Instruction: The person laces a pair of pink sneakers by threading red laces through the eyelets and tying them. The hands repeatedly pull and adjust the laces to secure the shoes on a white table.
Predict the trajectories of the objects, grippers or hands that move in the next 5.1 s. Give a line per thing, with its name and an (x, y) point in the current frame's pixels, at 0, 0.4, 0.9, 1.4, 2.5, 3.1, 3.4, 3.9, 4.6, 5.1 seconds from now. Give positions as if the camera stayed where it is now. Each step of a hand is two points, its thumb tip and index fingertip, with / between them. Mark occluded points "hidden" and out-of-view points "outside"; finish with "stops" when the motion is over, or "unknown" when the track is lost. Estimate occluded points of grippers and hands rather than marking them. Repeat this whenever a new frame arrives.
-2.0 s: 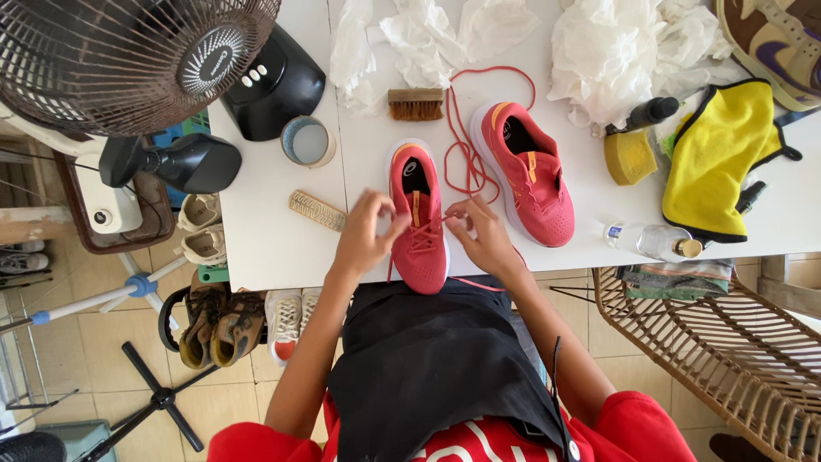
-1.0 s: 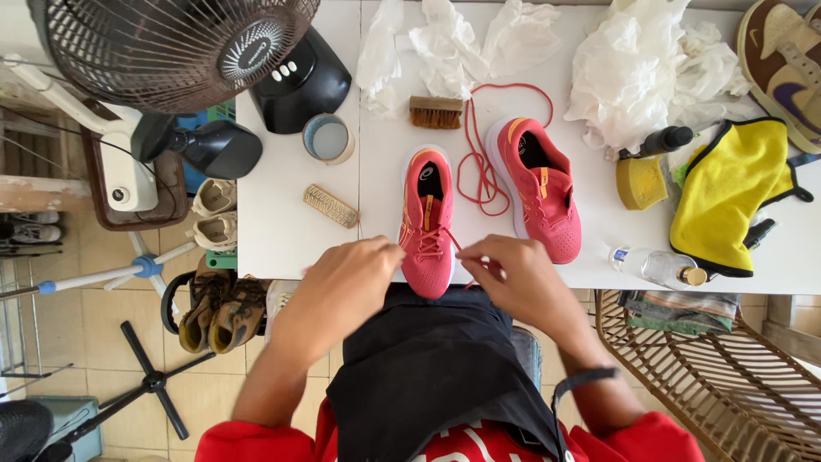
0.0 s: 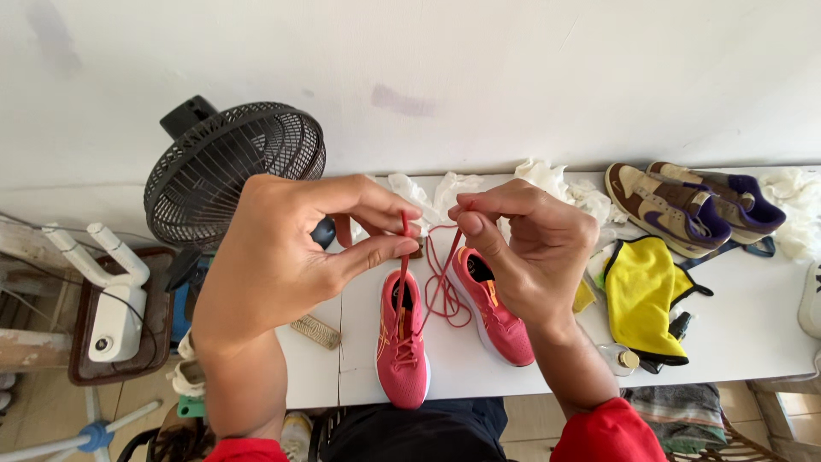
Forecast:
red shoelace: (407, 327) (406, 335) (406, 342) (406, 343) (403, 354) stops
left hand: (420, 252)/(411, 223) (411, 243)/(411, 219) (420, 243)/(416, 223) (373, 379)/(396, 364) (411, 316)/(404, 317) (394, 353)/(388, 339) (377, 344)/(378, 343) (395, 349)/(381, 351) (389, 350)/(384, 347) (375, 343)/(375, 346)
right hand: (462, 213)/(467, 206) (469, 214)/(473, 206) (471, 215)/(476, 207) (448, 288)/(442, 280) (409, 341)/(409, 339) (396, 346)/(397, 341) (399, 353)/(400, 332) (404, 353)/(413, 318) (407, 337)/(405, 333) (404, 323)/(399, 305)

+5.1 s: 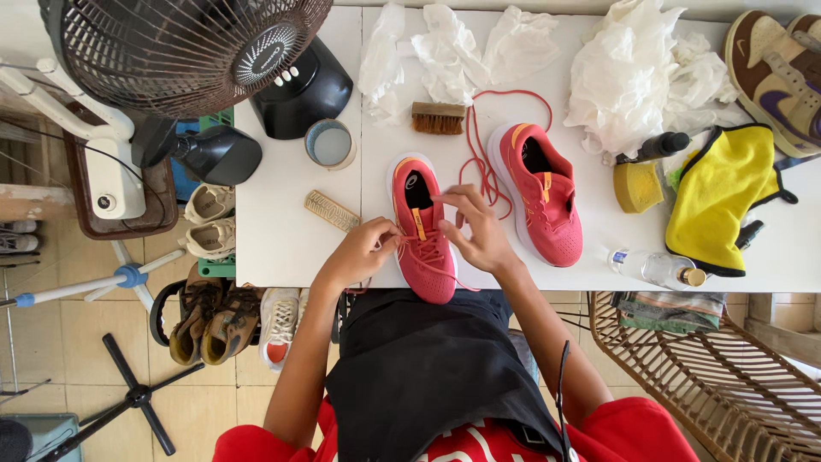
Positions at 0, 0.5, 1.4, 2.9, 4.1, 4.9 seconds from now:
pink sneaker: (423, 230) (427, 220) (427, 222) (426, 214) (426, 208) (429, 207)
red shoelace: (427, 250) (426, 239) (426, 247) (423, 233) (422, 226) (433, 229)
left hand: (401, 239)/(401, 241) (393, 233)/(394, 244) (418, 241)/(413, 258) (411, 224)/(412, 209) (414, 209)/(410, 203) (426, 210)/(421, 221)
right hand: (439, 223)/(433, 200) (436, 203)/(431, 206) (425, 244)/(438, 255) (421, 215)/(421, 215) (421, 208)/(422, 206) (433, 189)/(436, 174)

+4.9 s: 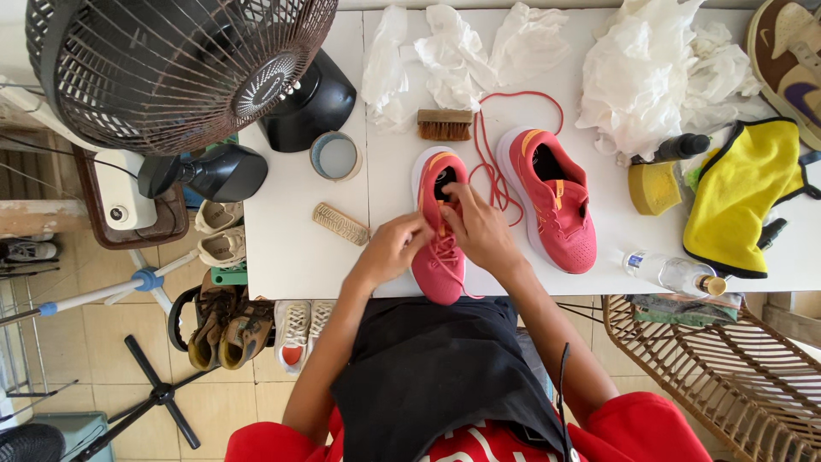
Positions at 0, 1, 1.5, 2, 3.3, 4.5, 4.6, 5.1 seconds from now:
red shoelace: (443, 249) (440, 254) (440, 249) (424, 242) (439, 258) (443, 246) (443, 245) (435, 255)
left hand: (435, 231)/(431, 241) (418, 231)/(419, 237) (410, 237)/(415, 232) (415, 238)/(418, 232) (409, 281)/(408, 273) (437, 235)/(433, 233) (442, 234)/(440, 233) (427, 245)/(438, 221)
right hand: (442, 208)/(445, 192) (438, 232)/(438, 227) (442, 214)/(438, 211) (427, 254)/(437, 252) (446, 274)/(453, 284) (442, 205)/(444, 207) (443, 204)/(445, 208) (441, 248)/(452, 239)

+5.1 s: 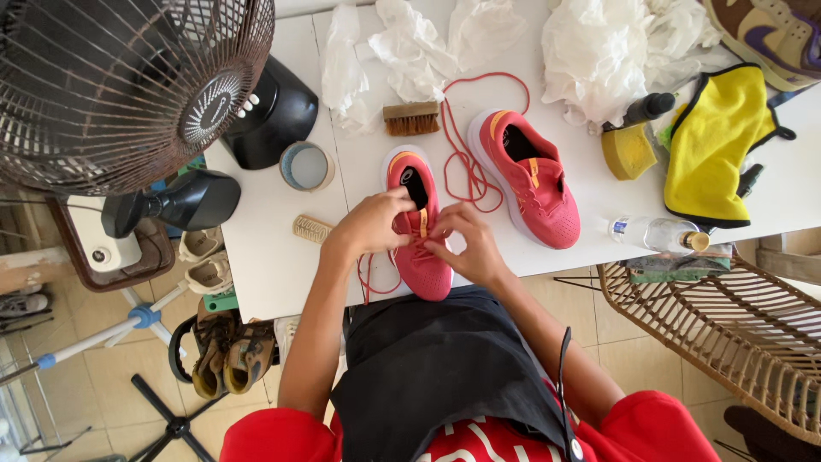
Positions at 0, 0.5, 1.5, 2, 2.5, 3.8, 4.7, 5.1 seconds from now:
pink sneaker: (417, 225) (419, 230) (431, 227) (431, 227) (431, 227) (431, 227) (441, 218) (440, 216)
red shoelace: (419, 250) (421, 253) (428, 247) (432, 245) (437, 252) (417, 244) (451, 243) (452, 242)
left hand: (410, 241)/(418, 215) (418, 240)/(421, 222) (405, 273)/(398, 247) (410, 243)/(404, 234) (424, 236)/(419, 239) (494, 277)/(478, 252) (451, 259)/(450, 237) (453, 224)/(455, 223)
right hand: (424, 242)/(433, 232) (426, 242)/(427, 238) (477, 228)/(492, 214) (479, 237)/(477, 228) (448, 244)/(456, 242) (482, 272)/(472, 275) (468, 241)/(466, 239) (466, 229)/(463, 224)

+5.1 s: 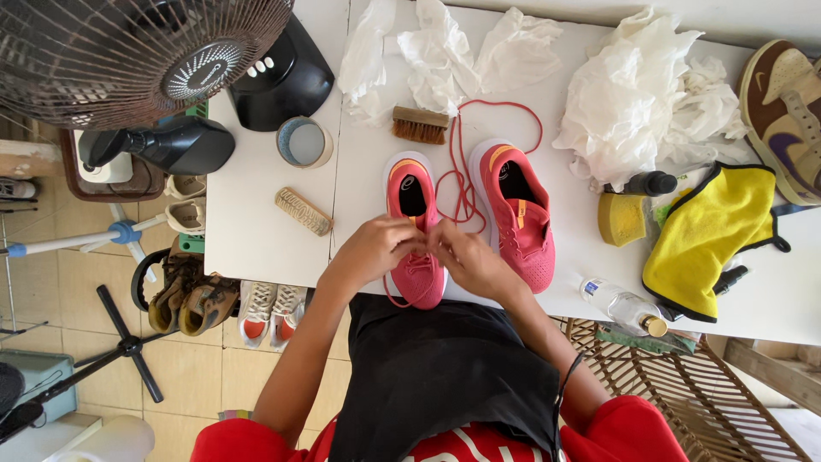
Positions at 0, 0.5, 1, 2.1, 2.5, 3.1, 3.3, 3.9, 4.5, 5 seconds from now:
pink sneaker: (414, 231) (414, 228) (416, 229) (420, 240) (421, 241) (419, 244) (418, 245) (416, 242) (418, 243) (418, 249)
red shoelace: (417, 261) (418, 250) (420, 250) (424, 262) (431, 272) (425, 265) (425, 264) (423, 262) (423, 264) (420, 267)
left hand: (423, 244)/(425, 243) (417, 226)/(414, 225) (421, 224)/(421, 224) (414, 219)/(414, 215) (424, 255)/(423, 245) (423, 230)/(425, 228) (424, 247)/(422, 241) (421, 243)/(432, 237) (422, 244)/(428, 235) (437, 205)/(427, 201)
right hand: (434, 252)/(432, 247) (439, 220)/(440, 206) (436, 235)/(439, 221) (438, 238)/(448, 224) (486, 297)/(494, 305) (456, 250)/(464, 252) (441, 239)/(440, 248) (446, 249)/(450, 242) (441, 243)/(441, 244) (436, 247)/(436, 263)

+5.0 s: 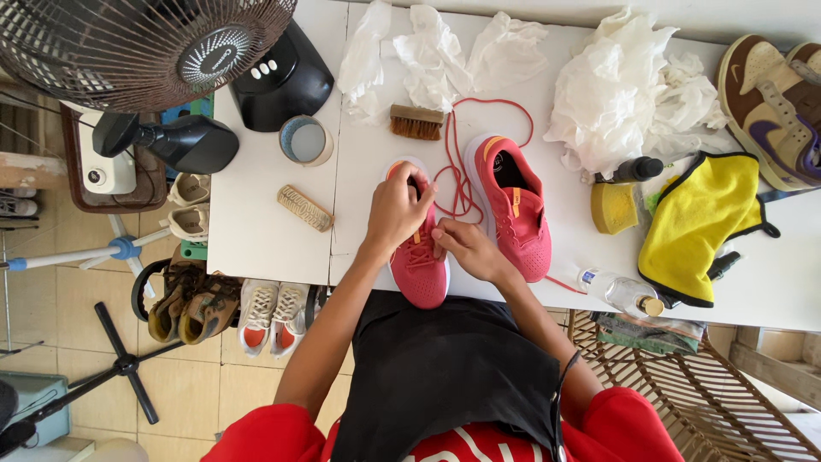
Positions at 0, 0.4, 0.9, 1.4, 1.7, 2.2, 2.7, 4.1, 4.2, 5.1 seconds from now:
red shoelace: (419, 252) (416, 250) (415, 245) (417, 266) (421, 319) (424, 360) (427, 408) (416, 248) (418, 248) (417, 256)
left hand: (434, 189)/(425, 186) (407, 229)/(397, 235) (394, 224)/(393, 230) (280, 282)/(306, 287) (404, 259)/(394, 241) (442, 238)/(424, 219) (455, 371)/(446, 356) (423, 213)/(413, 211) (433, 218)/(415, 211) (408, 235)/(397, 235)
right hand: (435, 231)/(435, 248) (411, 225)/(410, 198) (425, 215)/(419, 212) (466, 282)/(453, 271) (501, 247)/(468, 251) (521, 191)/(534, 184) (518, 235)/(533, 228) (426, 239)/(429, 234) (433, 244)/(436, 238) (416, 228)/(420, 219)

